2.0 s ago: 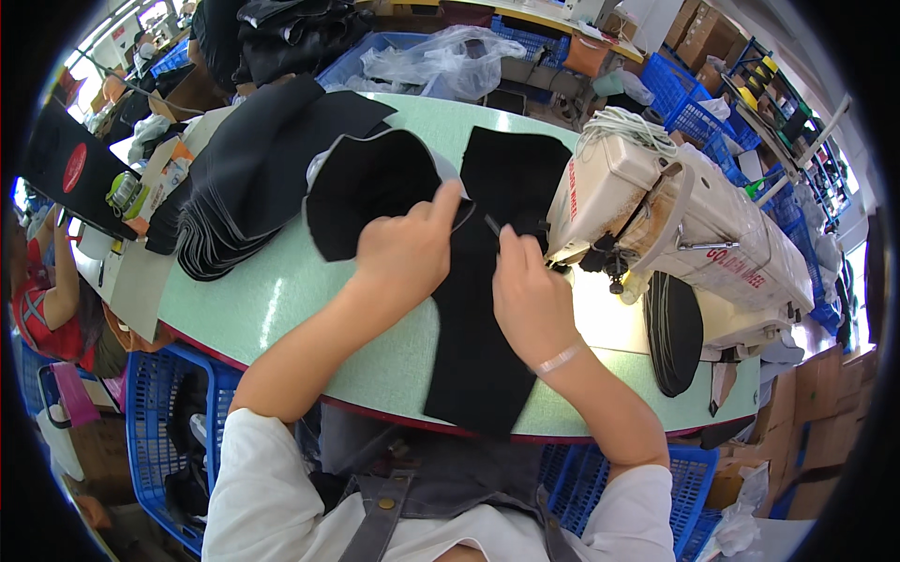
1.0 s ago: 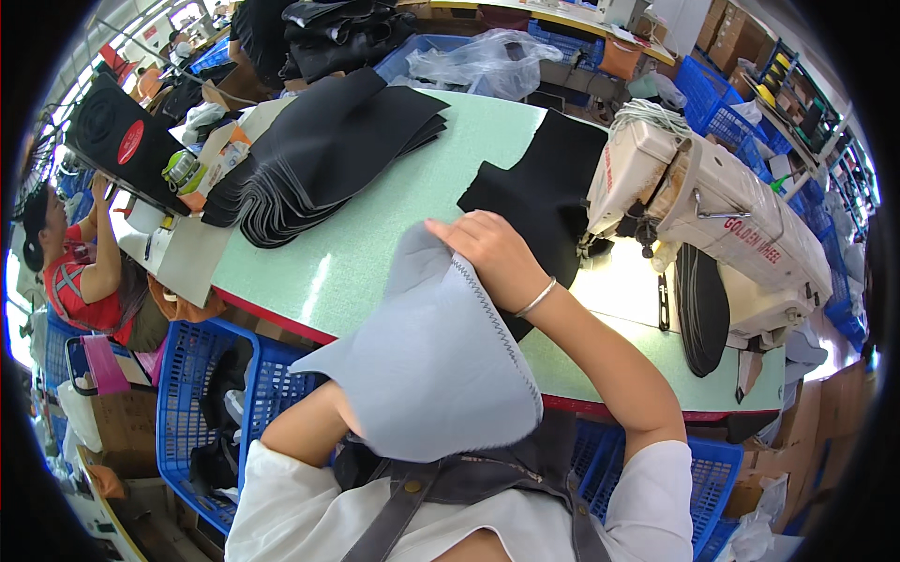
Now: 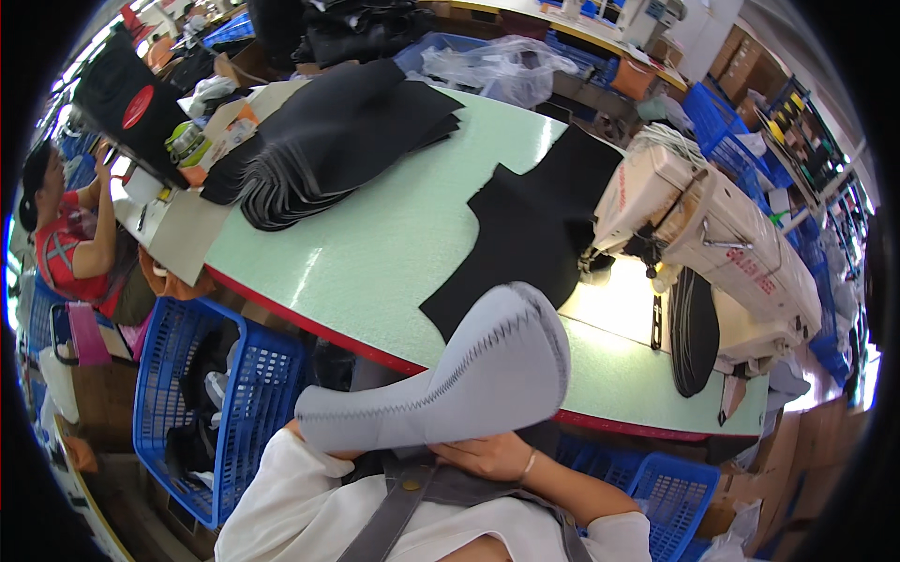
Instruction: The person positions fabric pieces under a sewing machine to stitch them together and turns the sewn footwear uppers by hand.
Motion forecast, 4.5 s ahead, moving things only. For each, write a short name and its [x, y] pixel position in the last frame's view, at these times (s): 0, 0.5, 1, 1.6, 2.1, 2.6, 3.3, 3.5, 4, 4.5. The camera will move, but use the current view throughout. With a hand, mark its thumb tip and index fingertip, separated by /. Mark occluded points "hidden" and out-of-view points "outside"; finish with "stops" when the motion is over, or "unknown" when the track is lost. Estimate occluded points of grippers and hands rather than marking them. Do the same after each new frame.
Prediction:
grey sewn fabric bootie: [457, 377] [600, 445] [830, 404] [814, 452] hidden hidden hidden hidden hidden hidden
black footwear upper with grey lining: [532, 232] [532, 232] [532, 232] [532, 232] [532, 232] [543, 249] [554, 234] [561, 231] stops
left hand: [501, 411]/[533, 379] [463, 460]/[487, 462] [445, 350]/[488, 300] [429, 354]/[489, 299] [372, 343]/[445, 305] [443, 310]/[501, 291] [531, 287]/[560, 278] [546, 294]/[556, 285] [539, 290]/[556, 280] [536, 295]/[566, 281]
right hand: [449, 458]/[436, 441] [684, 430]/[678, 442] [820, 440]/[816, 448] [800, 484]/[795, 484] [744, 455]/[756, 442] [636, 285]/[641, 284] [635, 299]/[628, 301] [619, 309]/[606, 302] [612, 305]/[611, 303] [603, 304]/[599, 292]

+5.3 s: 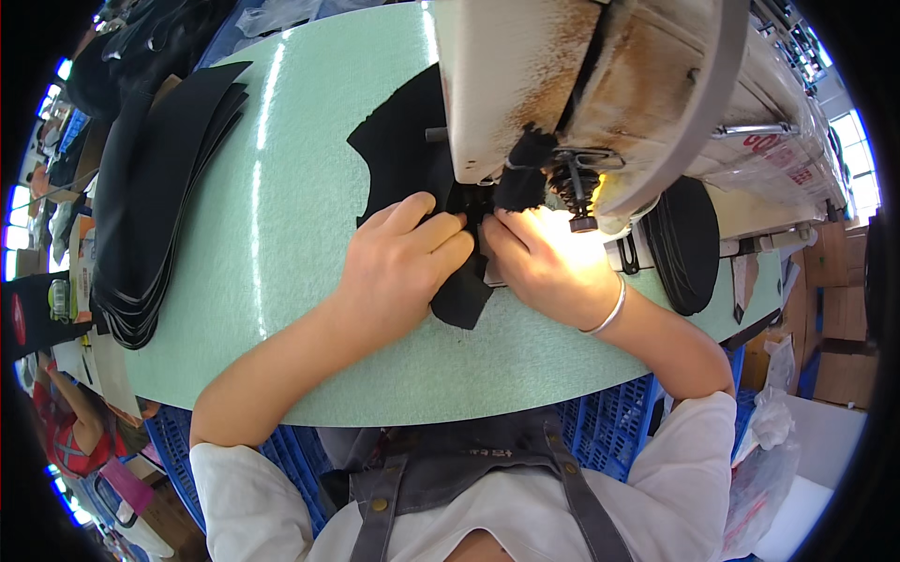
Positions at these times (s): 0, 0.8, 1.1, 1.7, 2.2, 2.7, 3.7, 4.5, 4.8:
black footwear upper with grey lining: [412, 162] [409, 152] [400, 148] [401, 170] [408, 166] [409, 171] [409, 159] [406, 148] [405, 134]
left hand: [444, 265]/[457, 244] [437, 257]/[458, 237] [435, 257]/[454, 234] [435, 260]/[448, 228] [416, 278]/[462, 223] [413, 290]/[462, 240] [425, 281]/[465, 235] [433, 270]/[462, 243] [444, 244]/[462, 225]
right hand: [504, 250]/[498, 232] [498, 248]/[489, 219] [507, 263]/[497, 236] [536, 250]/[500, 212] [532, 260]/[505, 215] [518, 281]/[498, 237] [513, 267]/[514, 246] [506, 275]/[498, 235] [507, 265]/[494, 219]

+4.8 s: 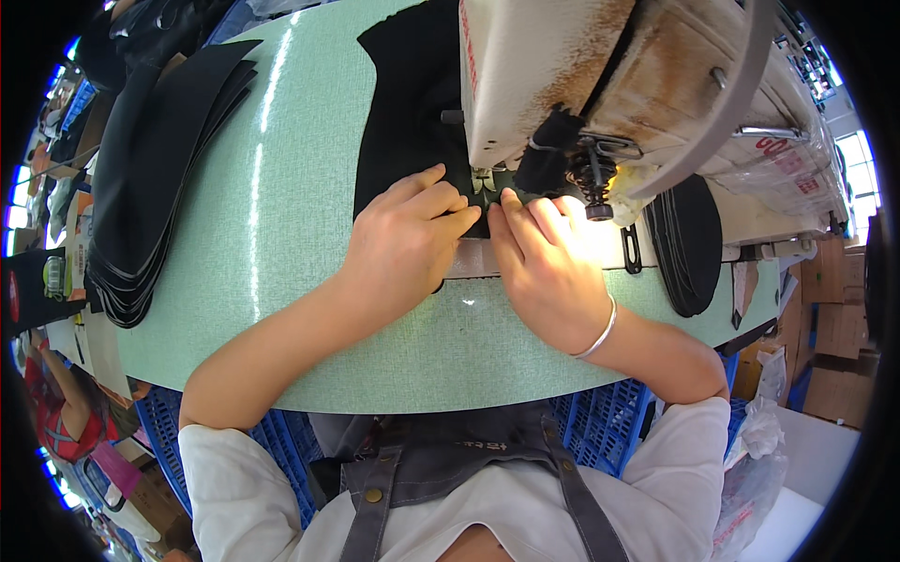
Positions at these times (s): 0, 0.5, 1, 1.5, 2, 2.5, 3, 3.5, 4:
black footwear upper with grey lining: [415, 119] [428, 135] [428, 137] [431, 133] [424, 114] [430, 123] [429, 138] [434, 140] [447, 154]
left hand: [449, 232]/[467, 214] [443, 239]/[467, 219] [447, 235]/[465, 218] [448, 228]/[463, 211] [445, 205]/[458, 182] [422, 234]/[433, 220] [426, 247]/[434, 236] [391, 222]/[420, 205] [439, 275]/[459, 249]
right hand: [510, 257]/[500, 210] [557, 233]/[553, 212] [553, 251]/[518, 226] [512, 262]/[500, 232] [505, 245]/[485, 213] [536, 217]/[535, 210] [535, 226]/[517, 211] [567, 221]/[564, 212] [535, 261]/[530, 251]

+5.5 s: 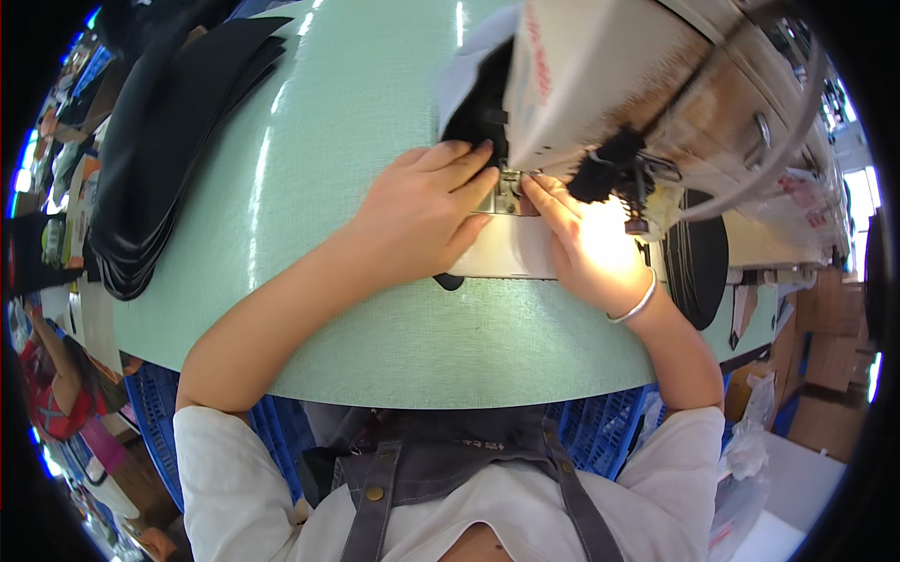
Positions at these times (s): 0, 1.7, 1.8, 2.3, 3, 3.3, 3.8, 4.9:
black fabric upper panel: hidden [169, 96] [173, 103] [364, 324] [372, 331] [374, 328] [373, 318] [385, 311]
black oval sole piece: hidden [686, 241] [679, 261] [637, 247] [630, 246] [630, 247] [636, 243] [649, 251]
left hand: [477, 220]/[485, 172] [169, 86]/[162, 90] [159, 101]/[152, 108] [485, 316]/[505, 226] [493, 322]/[505, 229] [494, 322]/[510, 228] [493, 303]/[498, 214] [475, 316]/[492, 213]
right hand: [566, 234]/[529, 190] [692, 171]/[693, 155] [684, 208]/[673, 185] [574, 250]/[553, 220] [558, 258]/[541, 222] [556, 263]/[540, 227] [557, 238]/[537, 206] [567, 234]/[536, 195]

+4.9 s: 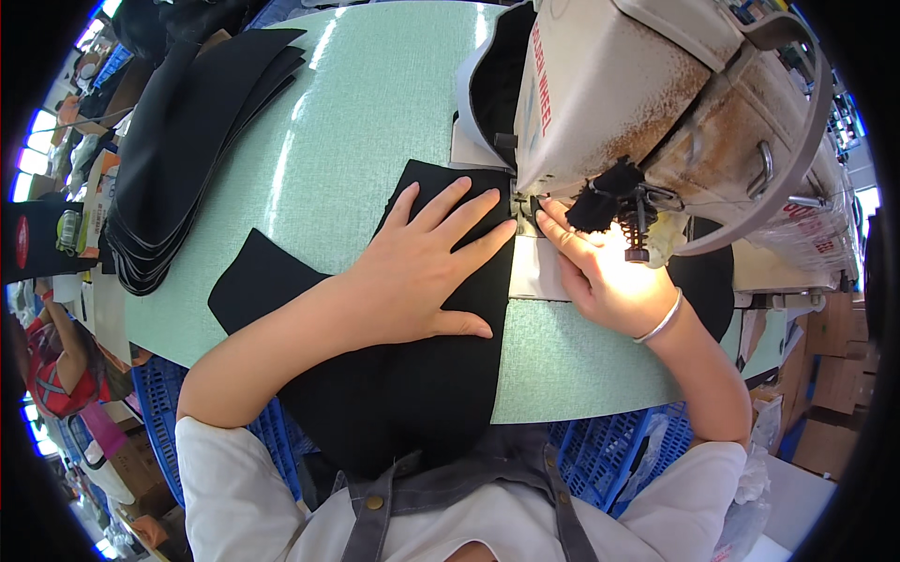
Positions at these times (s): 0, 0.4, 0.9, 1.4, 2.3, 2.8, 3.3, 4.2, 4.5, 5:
black footwear upper with grey lining: [492, 84] [492, 84] [492, 84] [492, 84] [492, 84] outside outside [430, 3] outside [343, 23]
black fabric upper panel: [394, 323] [401, 318] [398, 289] [395, 263] [410, 221] [395, 240] stops
black oval sole piece: [654, 274] [619, 315] [569, 331] [556, 324] [567, 286] [560, 251] stops
black thread snips: [651, 282] [651, 282] [651, 282] [651, 282] [651, 282] [645, 231] [617, 168] [544, 59] [558, 82] [588, 141]
left hand: [482, 333]/[503, 232] [492, 328]/[511, 231] [493, 353]/[511, 241] [483, 350]/[520, 249] [486, 306]/[529, 221] [529, 61]/[546, 50] [519, 49]/[514, 53] [512, 50]/[506, 55] [532, 44]/[514, 46] outside
right hand: [577, 254]/[546, 215] [571, 263]/[542, 221] [545, 278]/[542, 233] [535, 284]/[544, 232] [553, 249]/[547, 194] [651, 254]/[648, 217] [637, 156]/[633, 149] [564, 60]/[566, 78] [615, 71]/[607, 63] [605, 218]/[610, 184]

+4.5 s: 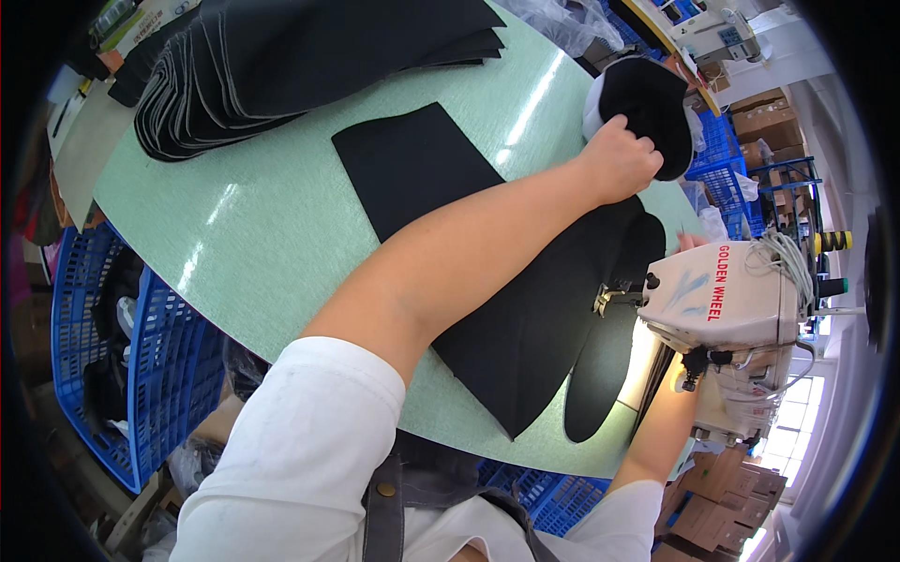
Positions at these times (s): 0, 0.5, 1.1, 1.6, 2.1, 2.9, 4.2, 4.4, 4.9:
black footwear upper with grey lining: [643, 112] [570, 71] [443, 476] [371, 500] outside [397, 546] [395, 550] [398, 537] [373, 531]
black thread snips: [656, 228] [662, 286] [660, 372] stops
left hand: [646, 179]/[634, 171] [600, 79]/[599, 70] [335, 413]/[389, 285] [283, 439]/[376, 366] [348, 485]/[419, 374] [414, 470]/[473, 420] [482, 556]/[506, 500] [406, 512]/[469, 490] unknown
right hand: [679, 231]/[675, 219] [616, 327]/[629, 304] [612, 373]/[621, 362] [464, 407]/[442, 380] [465, 519]/[488, 527] [495, 546]/[555, 486] [542, 491]/[558, 490] [540, 492]/[554, 494] [495, 499]/[502, 506]

